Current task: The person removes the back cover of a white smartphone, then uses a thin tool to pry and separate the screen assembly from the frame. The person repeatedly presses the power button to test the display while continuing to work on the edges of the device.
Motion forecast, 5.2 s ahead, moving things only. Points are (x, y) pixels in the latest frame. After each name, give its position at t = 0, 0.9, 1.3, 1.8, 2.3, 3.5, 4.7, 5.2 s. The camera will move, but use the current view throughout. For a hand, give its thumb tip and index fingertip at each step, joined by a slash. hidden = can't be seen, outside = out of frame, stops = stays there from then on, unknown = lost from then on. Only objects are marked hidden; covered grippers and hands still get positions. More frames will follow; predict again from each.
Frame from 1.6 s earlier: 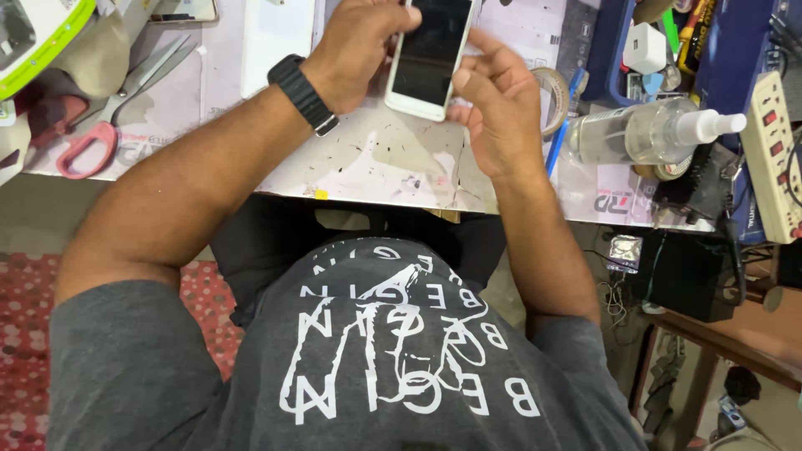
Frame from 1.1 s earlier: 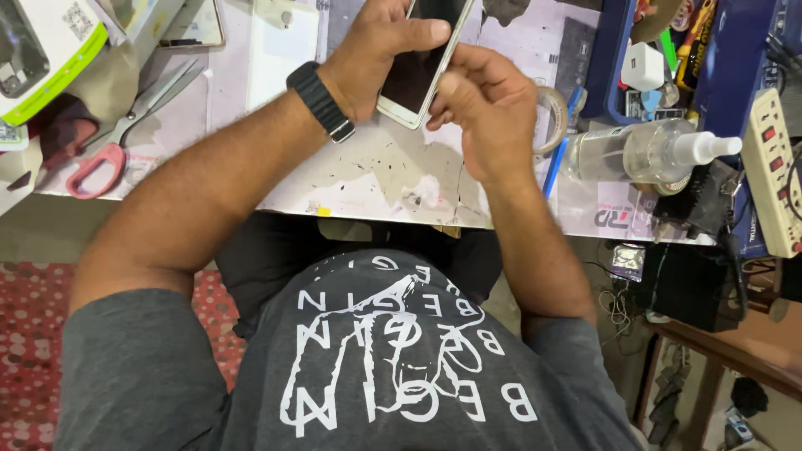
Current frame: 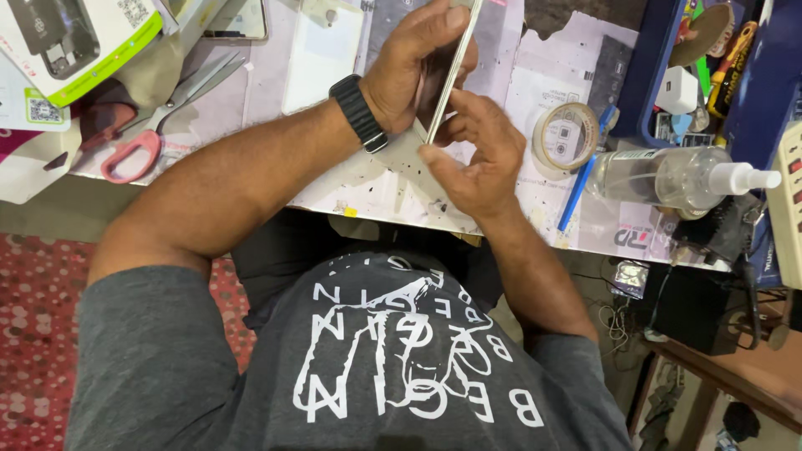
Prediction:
white smartphone: (446, 65) (453, 79) (453, 82) (453, 84) (450, 87) (431, 83) (443, 122) (446, 125)
left hand: (458, 14)/(463, 40) (481, 51)/(482, 51) (482, 53)/(478, 54) (484, 58)/(479, 52) (478, 60)/(477, 59) (441, 4)/(467, 35) (468, 45)/(476, 61) (469, 44)/(476, 68)
right hand: (428, 140)/(454, 90) (480, 89)/(473, 89) (480, 89)/(474, 91) (480, 91)/(475, 96) (475, 93)/(472, 98) (468, 111)/(454, 87) (483, 98)/(465, 109) (487, 99)/(467, 113)

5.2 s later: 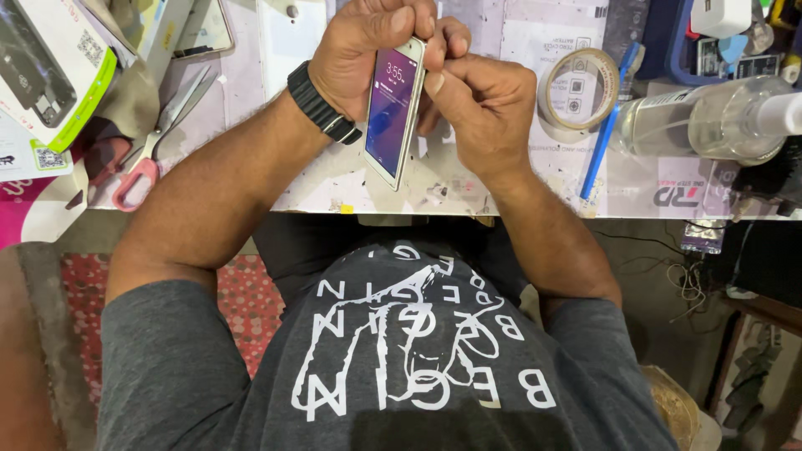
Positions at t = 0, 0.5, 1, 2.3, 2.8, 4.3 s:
white smartphone: (395, 111) (397, 109) (395, 107) (418, 98) stops
left hand: (395, 18)/(412, 43) (402, 21)/(416, 41) (398, 21)/(416, 34) (431, 12)/(455, 19) (439, 10)/(458, 22) (435, 16)/(454, 28)
right hand: (436, 74)/(422, 93) (437, 72)/(427, 93) (439, 74)/(426, 84) (462, 54)/(460, 78) (459, 49)/(448, 59) (458, 55)/(444, 52)

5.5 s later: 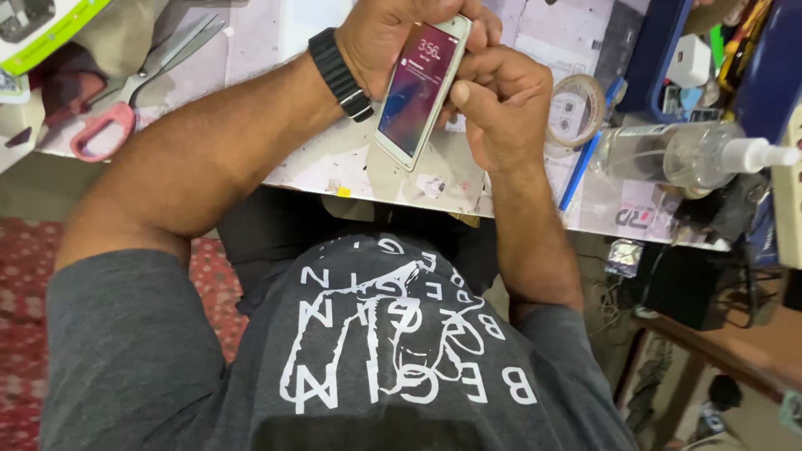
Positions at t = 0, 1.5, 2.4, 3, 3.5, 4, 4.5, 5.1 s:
left hand: outside/(474, 34) (471, 6)/(494, 35) (478, 8)/(484, 33) (480, 6)/(483, 28) (467, 3)/(483, 27) (451, 6)/(479, 32) (451, 8)/(464, 27) (461, 11)/(482, 30)
right hand: (461, 88)/(456, 75) (475, 79)/(471, 66) (479, 68)/(469, 59) (479, 67)/(470, 61) (477, 74)/(466, 64) (464, 81)/(460, 77) (457, 88)/(457, 81) (461, 88)/(454, 76)

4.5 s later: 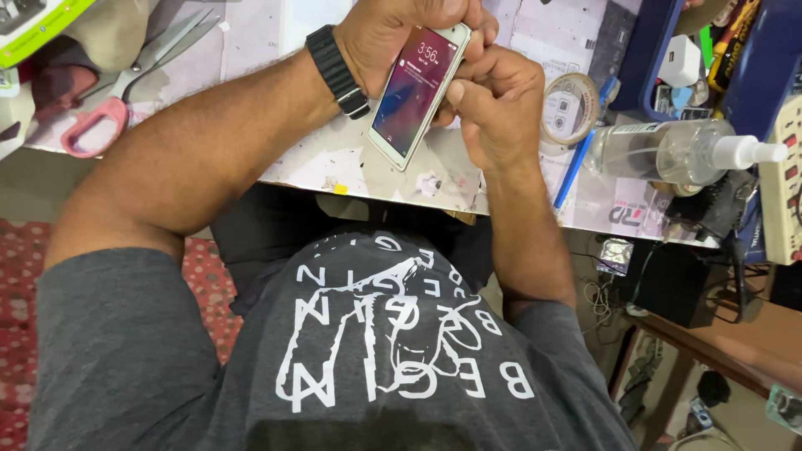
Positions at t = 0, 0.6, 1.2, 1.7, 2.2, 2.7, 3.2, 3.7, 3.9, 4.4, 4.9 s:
left hand: (451, 6)/(463, 26) (461, 10)/(481, 29) (463, 13)/(483, 33) (452, 12)/(475, 32) (449, 5)/(471, 29) (454, 11)/(475, 40) (463, 9)/(472, 25) (465, 13)/(467, 27) (462, 8)/(468, 22) (459, 12)/(467, 32) (458, 9)/(465, 20)
right hand: (456, 87)/(455, 80) (460, 87)/(452, 75) (464, 87)/(456, 67) (449, 102)/(438, 77) (444, 100)/(438, 86) (435, 98)/(432, 90) (444, 94)/(443, 86) (455, 90)/(448, 79) (454, 92)/(443, 78) (457, 85)/(441, 84) (452, 91)/(445, 77)

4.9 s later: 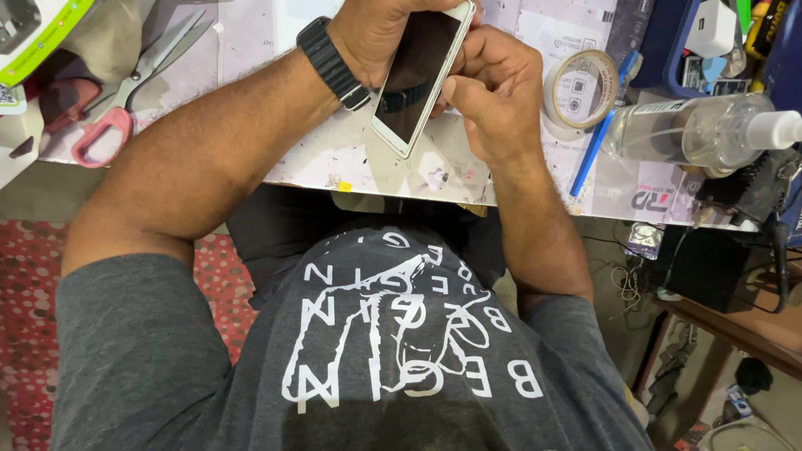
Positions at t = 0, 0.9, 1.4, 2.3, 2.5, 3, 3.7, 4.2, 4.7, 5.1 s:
white smartphone: (421, 76) (425, 77) (420, 78) (424, 73) (425, 63) (437, 64) (483, 19) (450, 9) (443, 35) (442, 41)
left hand: outside/(466, 6) outside/(468, 10) outside/(466, 12) outside/(466, 1) outside outside/(411, 5) outside outside outside/(475, 8) outside/(478, 10)
right hand: (452, 84)/(444, 69) (457, 82)/(451, 72) (454, 84)/(438, 70) (456, 82)/(436, 61) (468, 80)/(437, 62) (468, 63)/(420, 26) (518, 12)/outside (492, 12)/outside (478, 45)/(476, 41) (474, 52)/(474, 44)

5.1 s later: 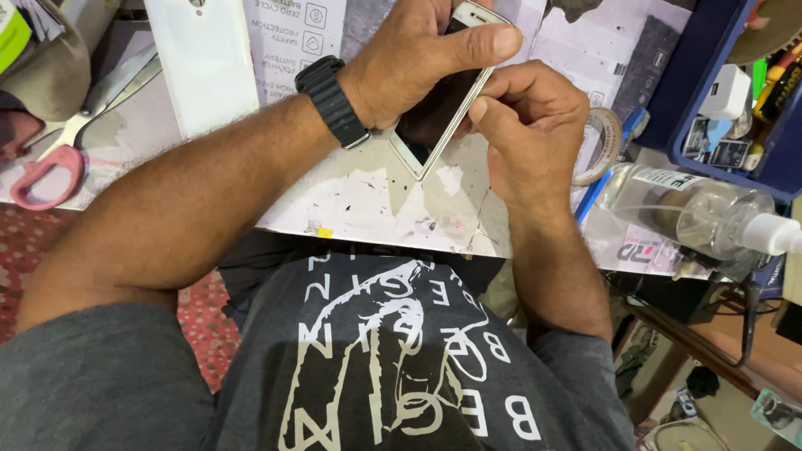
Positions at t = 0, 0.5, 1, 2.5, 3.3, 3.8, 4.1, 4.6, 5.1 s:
left hand: (508, 42)/(490, 58) (514, 51)/(497, 37) (510, 34)/(497, 26) (501, 3)/(497, 32) (508, 13)/(484, 31) (507, 6)/(490, 21) (508, 6)/(484, 9) (506, 6)/(485, 7) (505, 2)/(493, 16)
right hand: (482, 102)/(482, 94) (490, 102)/(488, 100) (492, 91)/(487, 88) (504, 78)/(490, 85) (508, 77)/(499, 89) (510, 71)/(503, 87) (510, 71)/(504, 88) (510, 70)/(504, 87) (511, 67)/(502, 78)

